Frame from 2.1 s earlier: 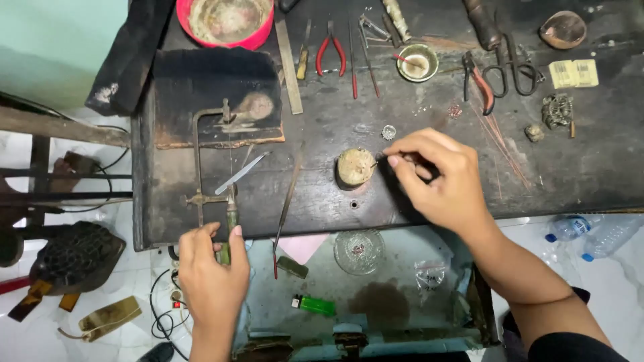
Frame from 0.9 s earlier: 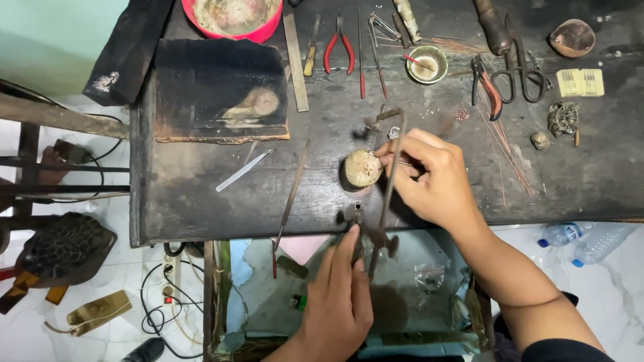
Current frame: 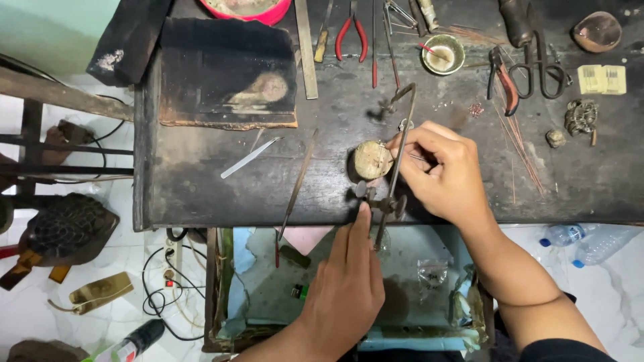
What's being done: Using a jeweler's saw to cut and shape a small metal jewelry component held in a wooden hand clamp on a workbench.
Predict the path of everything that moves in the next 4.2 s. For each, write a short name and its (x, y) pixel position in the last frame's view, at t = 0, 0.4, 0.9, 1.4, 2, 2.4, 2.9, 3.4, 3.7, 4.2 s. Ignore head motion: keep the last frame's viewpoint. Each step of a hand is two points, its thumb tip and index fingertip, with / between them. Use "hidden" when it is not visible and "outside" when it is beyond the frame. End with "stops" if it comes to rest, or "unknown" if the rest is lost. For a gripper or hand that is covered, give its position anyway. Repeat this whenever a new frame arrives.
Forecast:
jeweler's saw with green handle: (382, 183) (380, 195) (380, 179) (384, 172) (382, 186) (385, 176) (381, 185) (381, 186) (387, 175) (388, 167)
thin metal rod workpiece: (411, 155) (410, 155) (411, 172) stops
left hand: (375, 249)/(366, 205) (370, 263)/(362, 215) (364, 242)/(360, 208) (367, 236)/(365, 204) (363, 255)/(361, 216) (369, 243)/(366, 208) (365, 252)/(363, 219) (366, 254)/(362, 221) (373, 242)/(371, 206) (374, 234)/(370, 200)
right hand: (403, 150)/(392, 155) (404, 150)/(391, 151) (404, 165)/(398, 167) stops

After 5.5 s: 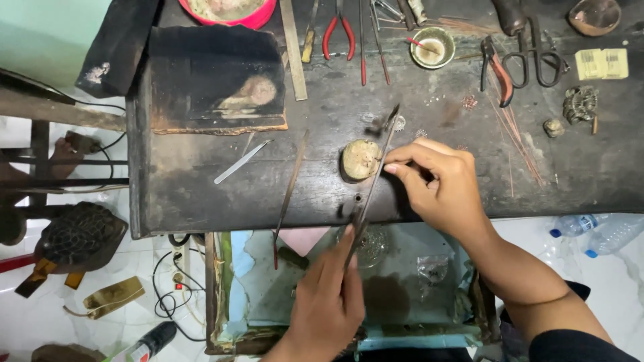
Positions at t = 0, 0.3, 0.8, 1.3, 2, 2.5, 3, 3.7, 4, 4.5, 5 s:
jeweler's saw with green handle: (366, 199) (376, 173) (375, 170) (376, 168) (370, 194) (375, 172) (379, 157) (380, 165) (374, 169) (364, 195) (208, 150)
thin metal rod workpiece: (399, 168) (399, 167) (399, 167) (399, 168) (399, 168) (397, 168) (399, 167) (400, 168) (398, 169) (398, 162) (404, 156)
left hand: (354, 266)/(349, 229) (364, 240)/(360, 204) (362, 236)/(360, 205) (361, 233)/(360, 201) (359, 264)/(354, 224) (362, 236)/(361, 200) (365, 224)/(363, 189) (362, 226)/(361, 193) (361, 227)/(361, 194) (349, 257)/(348, 223) (239, 202)/(224, 183)
right hand: (389, 162)/(387, 166) (390, 161)/(386, 164) (390, 162)/(385, 167) (389, 162)/(386, 167) (390, 163)/(386, 167) (389, 162)/(386, 167) (388, 160)/(385, 166) (388, 162)/(385, 165) (388, 163)/(384, 167) (395, 157)/(390, 159) (406, 155)/(398, 153)

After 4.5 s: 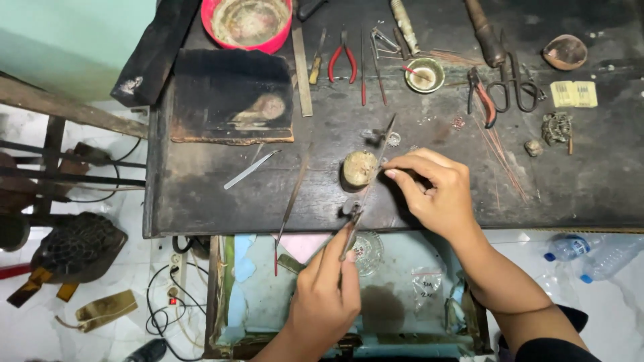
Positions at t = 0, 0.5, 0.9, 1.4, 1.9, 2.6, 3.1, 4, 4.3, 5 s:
jeweler's saw with green handle: (362, 200) (223, 158) (214, 180) (217, 175) (216, 178) (217, 176) (215, 174) (193, 174) (303, 214) (370, 201)
thin metal rod workpiece: (393, 172) (398, 166) (389, 161) (385, 170) (356, 227) (383, 172) (391, 176) (387, 163) stops
left hand: (348, 256)/(348, 226) (248, 206)/(235, 189) (229, 212)/(221, 200) (233, 208)/(223, 194) (235, 209)/(224, 197) (237, 209)/(223, 196) (239, 209)/(224, 196) (230, 224)/(220, 210) (321, 281)/(316, 248) (358, 260)/(353, 223)
right hand: (390, 167)/(386, 169) (400, 165)/(393, 163) (413, 162)/(388, 159) (373, 166)/(373, 164) (357, 231)/(353, 237) (383, 196)/(383, 177) (400, 178)/(393, 178) (394, 163)/(380, 160) (388, 163)/(375, 158) (390, 159)/(375, 159)

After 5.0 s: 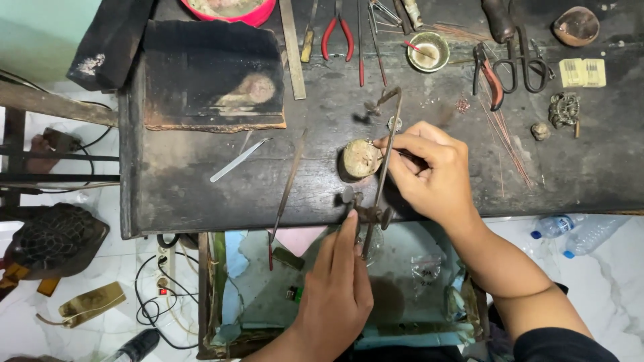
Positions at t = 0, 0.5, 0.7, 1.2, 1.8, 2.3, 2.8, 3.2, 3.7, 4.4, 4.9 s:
jeweler's saw with green handle: (373, 191) (372, 189) (374, 182) (370, 189) (367, 178) (367, 173) (370, 173) (373, 171) (366, 195) (375, 173) (370, 185)
thin metal rod workpiece: (394, 152) (396, 150) (396, 151) (395, 150) (402, 167) stops
left hand: (362, 254)/(356, 216) (363, 259)/(352, 214) (364, 251)/(356, 209) (363, 256)/(354, 213) (357, 236)/(358, 212) (356, 237)/(353, 205) (360, 236)/(357, 203) (361, 235)/(359, 204) (353, 262)/(348, 225) (362, 239)/(359, 204) (358, 250)/(354, 217)
right hand: (395, 146)/(378, 145) (393, 147)/(380, 147) (394, 147)/(381, 149) (394, 149)/(379, 147) (393, 160)/(387, 159) (386, 161)/(388, 159) (387, 161)/(387, 161) (387, 159)/(387, 163) stops

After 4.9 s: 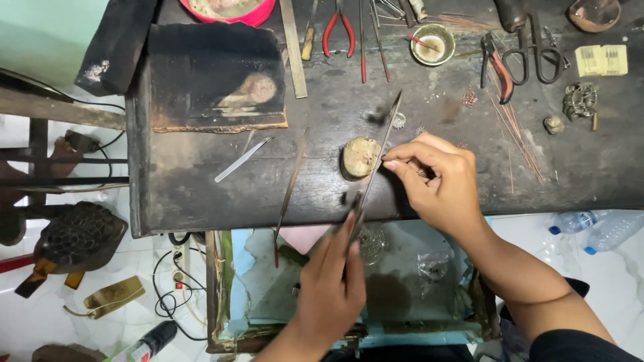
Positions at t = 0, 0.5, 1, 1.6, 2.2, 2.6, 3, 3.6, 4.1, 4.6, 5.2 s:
jeweler's saw with green handle: (369, 184) (363, 198) (360, 204) (374, 171) (374, 176) (368, 185) (371, 180) (371, 177) (325, 180) (196, 174) (197, 177)
thin metal rod workpiece: (399, 166) (399, 165) (399, 164) (398, 167) (399, 166) (399, 166) (398, 166) (398, 166) (402, 151) (401, 152) (388, 150)
left hand: (358, 249)/(353, 216) (351, 264)/(348, 230) (351, 271)/(349, 240) (361, 234)/(359, 200) (361, 242)/(357, 203) (360, 252)/(356, 213) (363, 248)/(357, 206) (362, 241)/(357, 205) (320, 247)/(323, 221) (236, 222)/(219, 199) (236, 223)/(220, 200)
right hand: (388, 159)/(387, 164) (389, 160)/(386, 163) (389, 159)/(387, 164) (388, 159)/(385, 163) (389, 159)/(386, 164) (390, 159)/(386, 164) (389, 159)/(385, 162) (389, 159)/(386, 164) (405, 147)/(404, 149) (405, 150)/(405, 150) (385, 149)/(377, 149)

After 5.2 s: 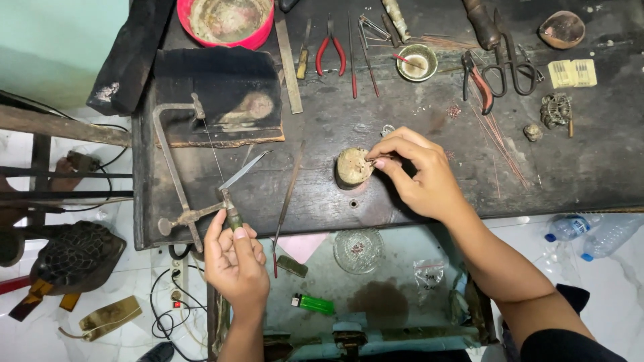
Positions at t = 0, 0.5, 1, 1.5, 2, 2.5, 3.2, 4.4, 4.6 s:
jeweler's saw with green handle: (201, 189) (192, 185) (195, 185) (211, 186) (353, 218) (366, 207) (366, 199) (361, 184) (365, 181)
thin metal rod workpiece: (380, 159) (376, 231) (363, 233) (387, 161) (378, 156) (387, 159) (388, 160) (391, 173) (392, 174)
left hand: (238, 232)/(222, 211) (232, 234)/(219, 214) (236, 236)/(223, 215) (248, 237)/(235, 215) (344, 289)/(333, 252) (358, 269)/(354, 233) (361, 265)/(352, 222) (353, 243)/(351, 212) (353, 241)/(354, 208)
right hand: (377, 157)/(371, 158) (376, 224)/(371, 234) (369, 231)/(359, 233) (389, 162)/(389, 155) (381, 157)/(373, 156) (379, 153)/(372, 153) (384, 154)/(372, 154) (382, 169)/(379, 170) (381, 169)/(379, 170)

